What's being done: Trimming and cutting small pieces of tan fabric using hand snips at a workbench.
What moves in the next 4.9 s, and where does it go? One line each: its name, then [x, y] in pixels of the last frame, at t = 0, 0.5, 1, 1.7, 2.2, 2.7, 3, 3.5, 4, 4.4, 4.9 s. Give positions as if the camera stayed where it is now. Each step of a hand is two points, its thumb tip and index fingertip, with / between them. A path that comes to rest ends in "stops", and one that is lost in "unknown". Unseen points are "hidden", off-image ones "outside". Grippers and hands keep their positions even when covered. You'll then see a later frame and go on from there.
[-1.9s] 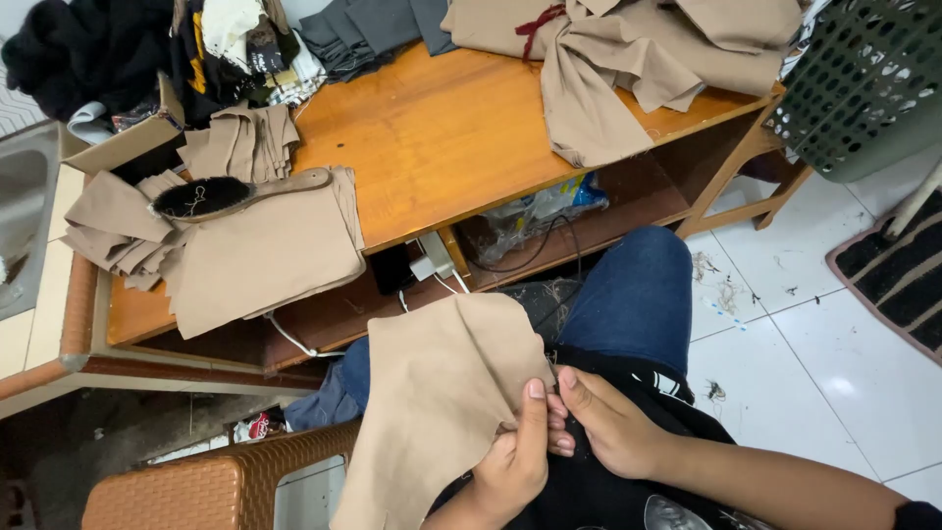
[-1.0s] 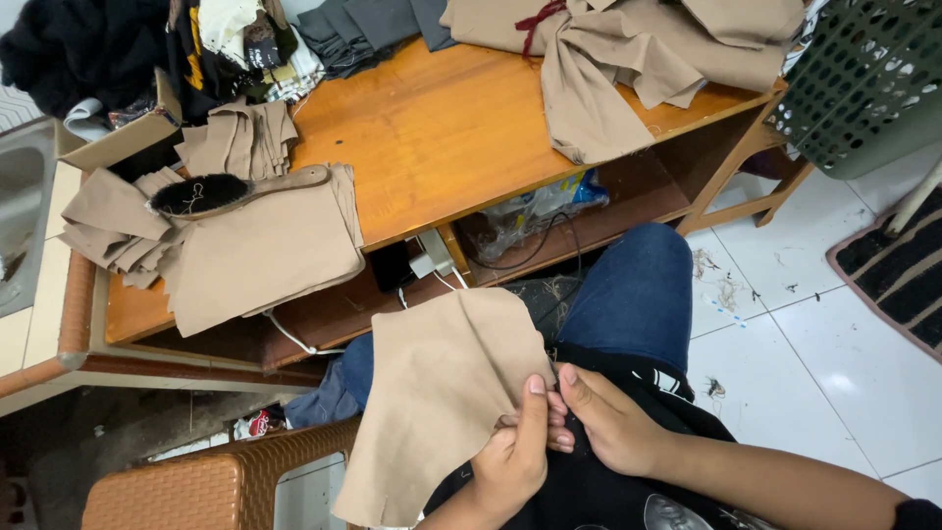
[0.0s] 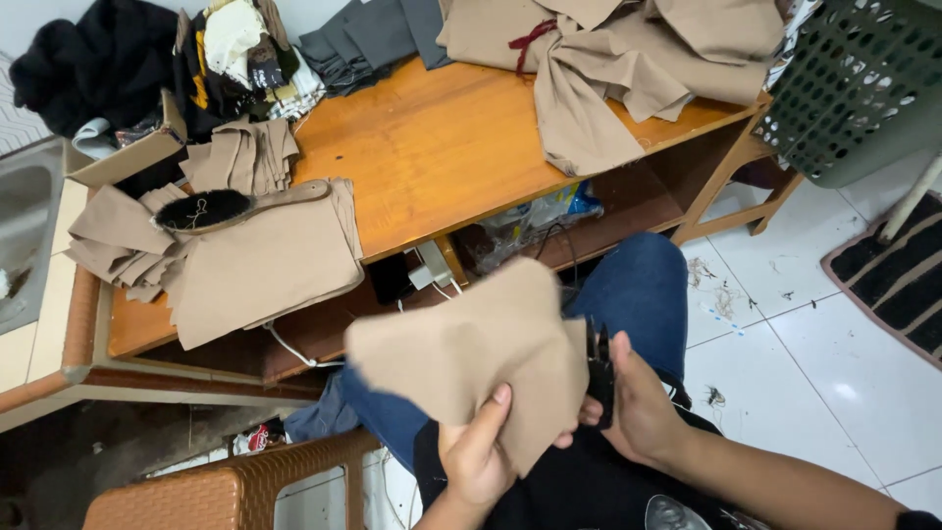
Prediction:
tan fabric piece: [478, 350] [500, 355] [479, 360] [479, 350] [494, 347] [462, 360] [430, 383] [430, 375] [439, 377] stops
black thread snips: [599, 371] [665, 350] [655, 358] [653, 340] [634, 371] [607, 402] [608, 391] [610, 391] [618, 384] [609, 398] [623, 431]
left hand: [505, 391]/[488, 345] [467, 395]/[451, 339] [433, 395]/[441, 330] [446, 405]/[434, 331] [429, 424]/[485, 327] [476, 447]/[497, 358] [505, 399]/[483, 349] [501, 396]/[478, 337] [521, 370]/[520, 327] [542, 387]/[548, 356] [546, 397]/[539, 363]
right hand: [617, 336]/[561, 371] [644, 316]/[633, 326] [632, 327]/[623, 345] [633, 312]/[621, 322] [596, 354]/[600, 364] [564, 416]/[570, 424] [567, 398]/[569, 407] [563, 404]/[562, 414] [574, 387]/[571, 400] [605, 360]/[571, 402] [610, 396]/[608, 444]

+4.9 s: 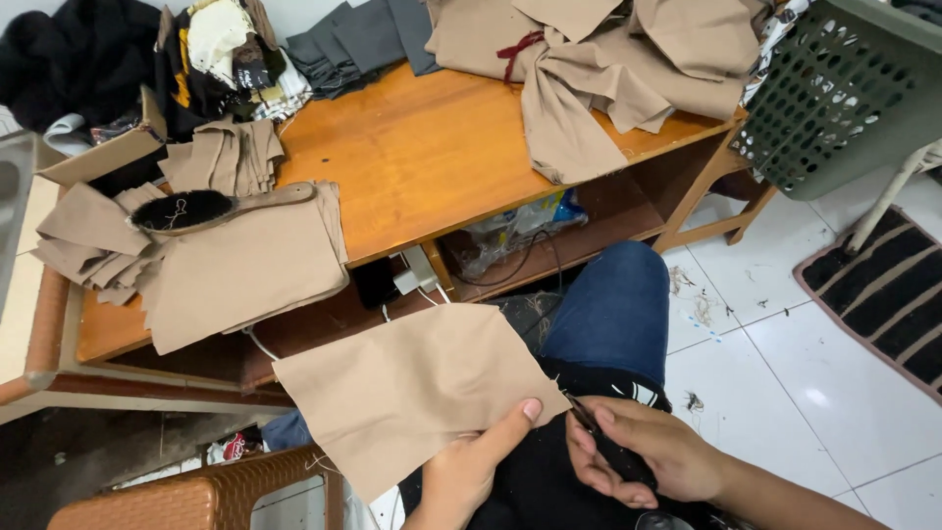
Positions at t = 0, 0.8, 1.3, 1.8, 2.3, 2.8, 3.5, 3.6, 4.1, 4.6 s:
tan fabric piece: [419, 390] [422, 408] [417, 416] [423, 418] [423, 419] [423, 416] [427, 420] [427, 419] [425, 401] [429, 396]
black thread snips: [606, 439] [609, 443] [605, 438] [596, 422] [596, 423] [595, 419] [593, 419] [592, 418] [602, 428] [598, 430]
left hand: [531, 405]/[523, 371] [542, 409]/[520, 360] [541, 406]/[519, 358] [553, 409]/[523, 356] [550, 407]/[527, 366] [545, 408]/[526, 355] [542, 413]/[538, 386] [536, 415]/[540, 388] [546, 409]/[546, 383] [545, 421]/[542, 385]
right hand: [594, 404]/[592, 452] [586, 399]/[598, 445] [584, 396]/[593, 442] [588, 387]/[594, 435] [585, 387]/[595, 436] [584, 385]/[595, 435] [583, 380]/[591, 432] [584, 381]/[591, 431] [586, 390]/[597, 439] [584, 394]/[600, 445]

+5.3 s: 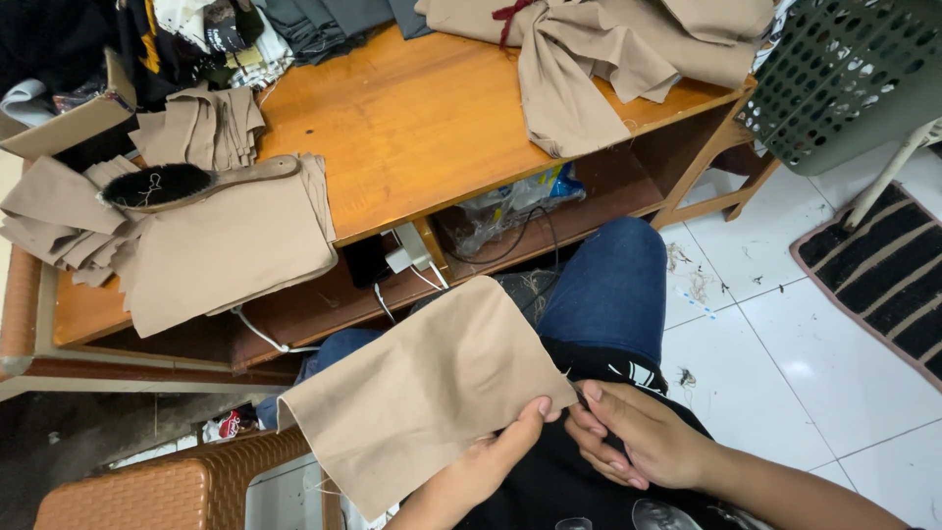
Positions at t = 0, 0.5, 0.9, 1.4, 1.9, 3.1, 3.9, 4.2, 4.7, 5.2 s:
tan fabric piece: [427, 390] [427, 390] [427, 389] [428, 387] [436, 387] [443, 386] stops
left hand: [547, 413]/[558, 382] [546, 413]/[551, 380] [547, 412]/[545, 376] [547, 409]/[548, 382] [551, 405]/[568, 392] [564, 417]/[565, 364] [566, 424]/[551, 373] [564, 405]/[564, 357] [569, 413]/[560, 364] [570, 412]/[563, 355]
right hand: [587, 379]/[599, 433] [583, 382]/[598, 434] [583, 381]/[599, 435] [585, 378]/[598, 429] [587, 374]/[600, 424] [587, 369]/[580, 427] [584, 363]/[593, 426] [583, 364]/[586, 418] stops

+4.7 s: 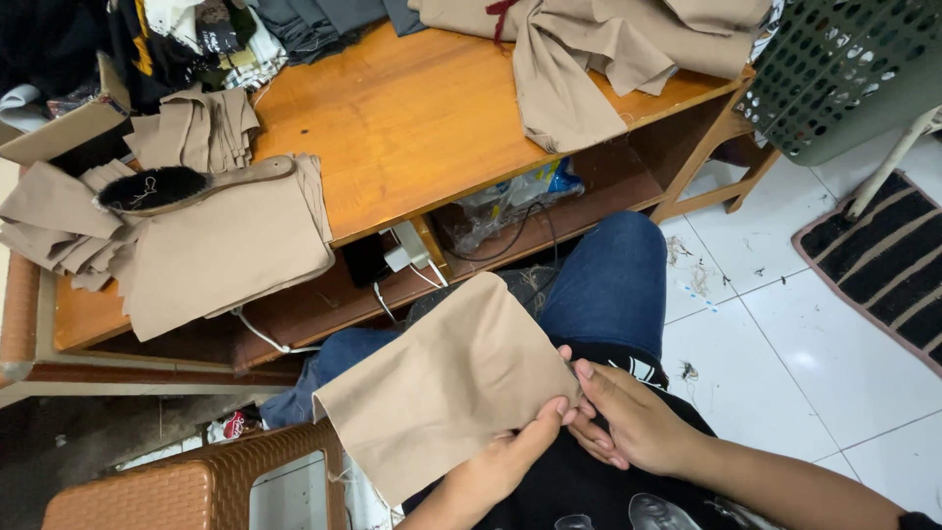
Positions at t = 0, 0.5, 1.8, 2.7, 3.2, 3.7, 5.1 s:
left hand: [565, 412]/[555, 362] [566, 410]/[558, 353] [548, 412]/[557, 380] [548, 413]/[558, 379] [556, 407]/[564, 372] [560, 410]/[573, 369] [570, 414]/[555, 352]

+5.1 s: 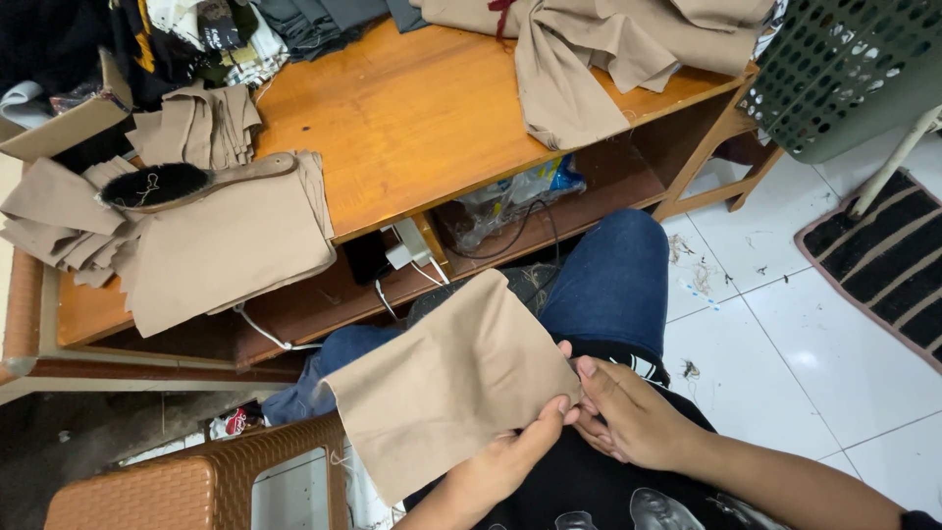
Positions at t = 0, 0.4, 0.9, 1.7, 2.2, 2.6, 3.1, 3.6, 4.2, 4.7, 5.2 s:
tan fabric piece: [447, 383] [447, 381] [459, 353] [526, 365] [578, 374] [528, 334] [576, 368] [542, 362] [489, 386] [460, 418] [463, 411]
black thread snips: [584, 390] [588, 382] [604, 361] [649, 362] [682, 356] [670, 365] [692, 366] [674, 388] [645, 381] [598, 421] [600, 431]
right hand: [582, 363]/[587, 418] [592, 364]/[555, 392] [575, 370]/[588, 381] [628, 371]/[631, 373] [659, 361]/[656, 371] [646, 361]/[645, 368] [662, 376]/[670, 377] [632, 409]/[661, 415] [599, 403]/[607, 407] [597, 400]/[577, 446] [586, 402]/[587, 458]

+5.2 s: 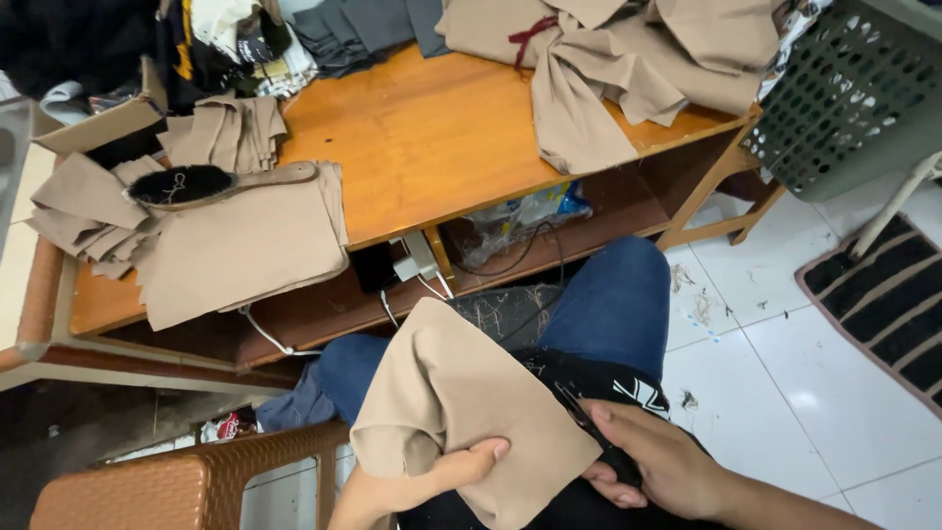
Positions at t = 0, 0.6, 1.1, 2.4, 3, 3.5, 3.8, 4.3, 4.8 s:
tan fabric piece: [471, 409] [473, 415] [476, 415] [479, 412] [482, 414] [493, 418] stops
left hand: [498, 445]/[496, 378] [502, 448]/[499, 382] [504, 446]/[504, 385] [509, 446]/[509, 389] [508, 446]/[509, 386] [521, 449]/[525, 389] stops
right hand: [589, 409]/[587, 463] [588, 418]/[605, 475] [592, 414]/[608, 477] [591, 412]/[606, 473] [592, 406]/[608, 468] [589, 407]/[604, 474] [590, 405]/[602, 473] [590, 406]/[600, 474] [587, 407]/[593, 467]

